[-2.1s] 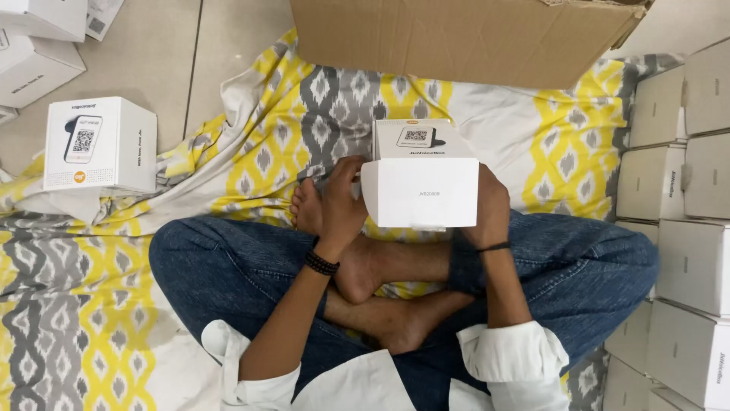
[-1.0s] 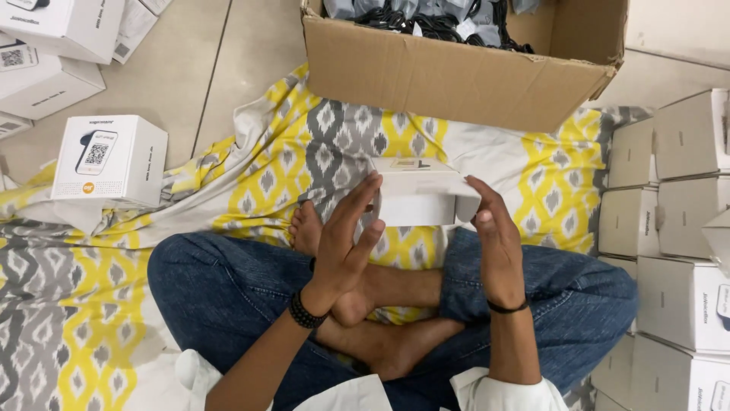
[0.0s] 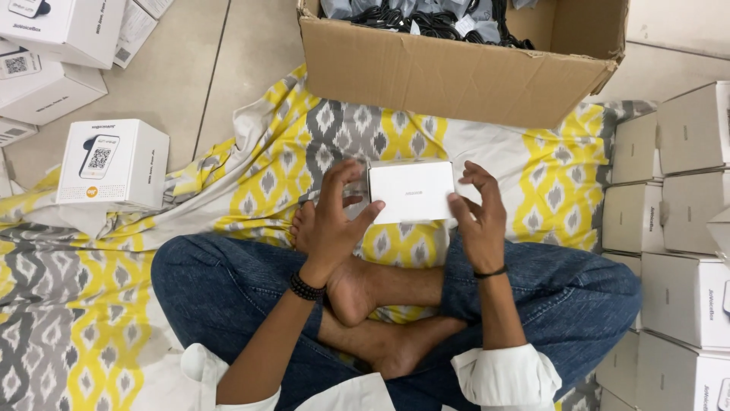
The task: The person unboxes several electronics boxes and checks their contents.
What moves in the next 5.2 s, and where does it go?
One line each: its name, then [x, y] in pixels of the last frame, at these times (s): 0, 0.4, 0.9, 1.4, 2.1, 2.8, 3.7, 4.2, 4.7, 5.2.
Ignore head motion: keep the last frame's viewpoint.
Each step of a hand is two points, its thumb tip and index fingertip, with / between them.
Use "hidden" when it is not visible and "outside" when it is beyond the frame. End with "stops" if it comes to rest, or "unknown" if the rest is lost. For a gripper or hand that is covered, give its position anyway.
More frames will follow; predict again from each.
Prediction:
white JioVoiceBox box: [411, 191] [476, 192] outside outside hidden hidden hidden hidden hidden hidden
white JioVoiceBox box: [113, 166] [113, 166] [113, 166] [113, 166] [113, 166] [81, 170] [413, 192] [396, 192] [453, 179] [417, 177]
left hand: [380, 203]/[360, 164] [453, 238]/[425, 162] outside outside [262, 185]/[255, 157] [34, 190]/[58, 181] [371, 153]/[383, 145] [376, 162]/[371, 151] [425, 117]/[411, 108] [410, 231]/[402, 192]
right hand: [454, 193]/[465, 177] [480, 237]/[532, 176] outside outside [297, 213]/[302, 172] [144, 219]/[139, 152] [463, 185]/[485, 152] [427, 210]/[439, 177] [473, 203]/[472, 187] [423, 245]/[421, 221]

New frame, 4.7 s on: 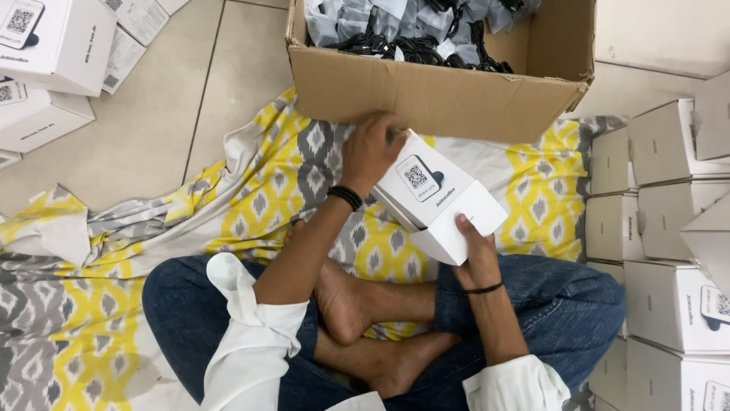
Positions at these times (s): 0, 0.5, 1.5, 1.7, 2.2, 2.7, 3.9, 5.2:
white JioVoiceBox box: [436, 196] [400, 199] [377, 201] stops
white cardboard insert: hidden hidden [377, 207] [372, 210] [376, 204] [452, 169] [447, 184] [447, 184]
left hand: [406, 136]/[392, 126] [395, 252]/[385, 215] [341, 137]/[361, 111] [345, 187]/[363, 161] [337, 197]/[344, 181] [369, 226]/[374, 221] [428, 71]/[441, 65] [432, 72]/[435, 61]
right hand: [455, 220]/[454, 203] [408, 265]/[406, 239] [371, 265]/[378, 222] [380, 234]/[376, 194] [391, 237]/[382, 189] [454, 204]/[478, 162] [520, 102]/[523, 99] [541, 91]/[534, 85]

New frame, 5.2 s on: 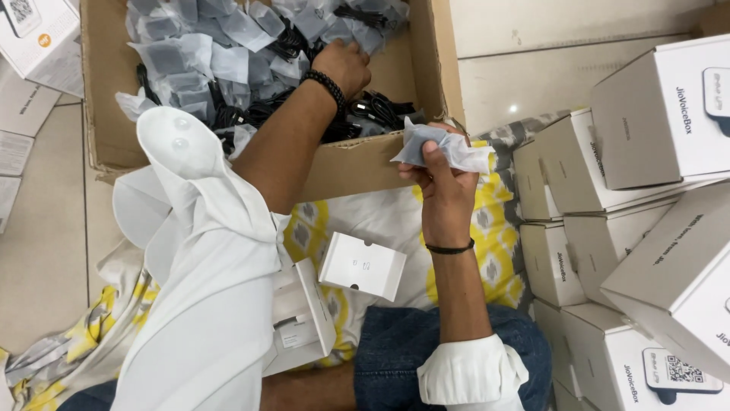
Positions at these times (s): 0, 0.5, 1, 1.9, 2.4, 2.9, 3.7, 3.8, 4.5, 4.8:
white JioVoiceBox box: [297, 317] [297, 317] [297, 317] [297, 317] [297, 317] [297, 317] [282, 277] [282, 273] [278, 273] [271, 277]
plastic-wrapped power adapter: [439, 148] [450, 150] [366, 264] [257, 343] [258, 351] [256, 340] [273, 302] [272, 294] [267, 287] [262, 289]
coiled black cable: hidden [369, 203] [300, 305] [261, 320] [236, 329] stops
left hand: [352, 92]/[353, 76] [363, 213]/[366, 189] [299, 301]/[295, 284] [253, 336]/[263, 312] [288, 346]/[284, 317] [277, 335]/[288, 321] [267, 303]/[264, 291] [270, 302]/[266, 291] [269, 294]/[263, 282] [266, 298]/[262, 276]
right hand: [431, 142]/[431, 126] [442, 154]/[459, 134] [369, 262]/[383, 228] [295, 337]/[304, 316] [279, 352]/[272, 313] [281, 341]/[285, 311] [286, 301]/[312, 285] [281, 290]/[309, 284] [282, 280]/[299, 269] [292, 283]/[280, 277]

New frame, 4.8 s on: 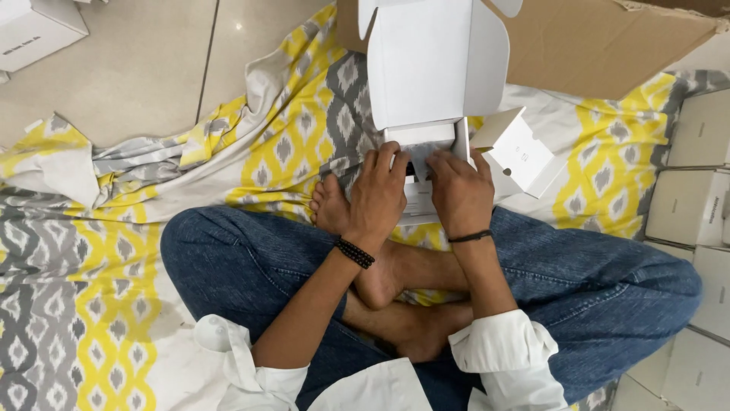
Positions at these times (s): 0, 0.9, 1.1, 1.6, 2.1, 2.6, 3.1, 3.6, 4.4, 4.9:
white JioVoiceBox box: [424, 154] [438, 150] [441, 166] [441, 166] [444, 161] [436, 164] [433, 164] [437, 158] [454, 157] [452, 167]
white cardboard insert: [519, 154] [534, 147] [536, 157] [514, 177] [444, 169] [438, 168] [431, 162] [436, 146] hidden hidden
plastic-wrapped power adapter: [422, 160] [434, 153] [448, 167] [448, 167] hidden hidden hidden hidden hidden hidden
left hand: [394, 180]/[403, 155] [439, 179]/[442, 166] [499, 174]/[503, 143] [469, 237]/[470, 198] [414, 221]/[408, 188] [412, 213]/[413, 189] [399, 189]/[400, 182] [402, 173]/[404, 160] [403, 172]/[395, 165] [396, 179]/[390, 163]
right hand: [436, 169]/[429, 158] [482, 178]/[481, 167] [550, 193]/[581, 173] [530, 215]/[565, 184] [470, 200]/[492, 165] [463, 197]/[479, 164] [463, 199]/[479, 155] [463, 200]/[479, 157] [476, 170]/[486, 175] [476, 177]/[489, 174]

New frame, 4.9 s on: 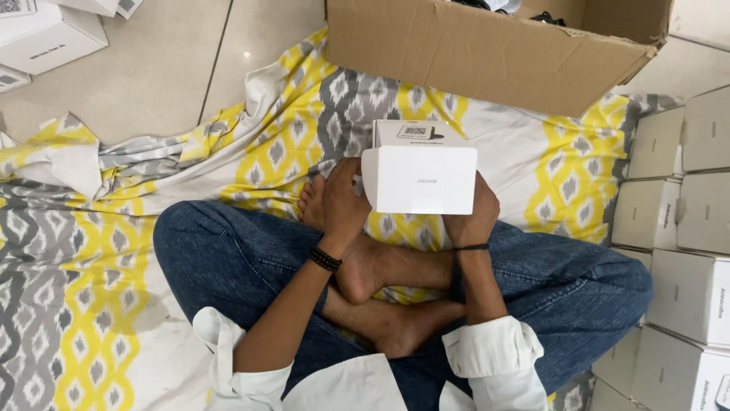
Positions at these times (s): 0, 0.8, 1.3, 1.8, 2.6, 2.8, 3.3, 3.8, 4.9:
white JioVoiceBox box: [422, 169] [411, 184] [419, 150] [423, 149] [660, 233] outside outside outside hidden
left hand: [374, 182]/[368, 166] [385, 189]/[371, 162] [366, 177]/[365, 145] [375, 154]/[374, 118] [561, 257]/[564, 173] [725, 315]/outside outside [641, 269]/[661, 249] outside
right hand: [449, 184]/[460, 181] [439, 202]/[456, 165] [468, 181]/[469, 149] [492, 159]/[492, 125] [576, 275]/[669, 230] [728, 354]/outside outside outside [172, 75]/[156, 25]

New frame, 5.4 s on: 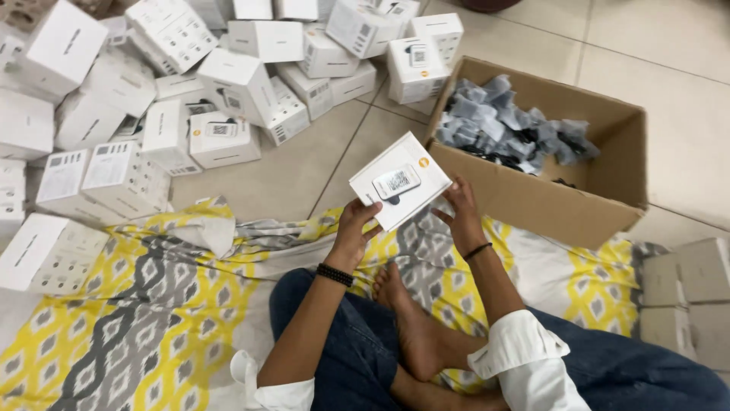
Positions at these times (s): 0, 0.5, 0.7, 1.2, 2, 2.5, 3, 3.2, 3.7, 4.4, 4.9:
white JioVoiceBox box: [400, 183] [503, 260] [501, 277] [524, 277] [498, 293] [502, 289] [492, 299] [489, 303] [510, 291] stops
white cardboard insert: hidden hidden hidden hidden [484, 303] [483, 295] [583, 268] [570, 281] stops
left hand: [378, 204]/[373, 202] [459, 258]/[454, 254] [465, 279]/[464, 273] [544, 242]/[547, 223] [487, 265]/[490, 259] [458, 272]/[463, 263] [469, 318]/[475, 318] [470, 312]/[474, 311] [544, 214]/[540, 212] [484, 199]/[485, 191] [582, 210]/[575, 207]
right hand: [456, 187]/[456, 175] [542, 261]/[533, 251] [539, 262]/[531, 252] [522, 276]/[511, 263] [483, 318]/[487, 287] [485, 323]/[484, 287] [575, 303]/[598, 278] [560, 305]/[579, 286] [576, 258]/[593, 236] [573, 239]/[584, 231] [602, 238]/[592, 233]

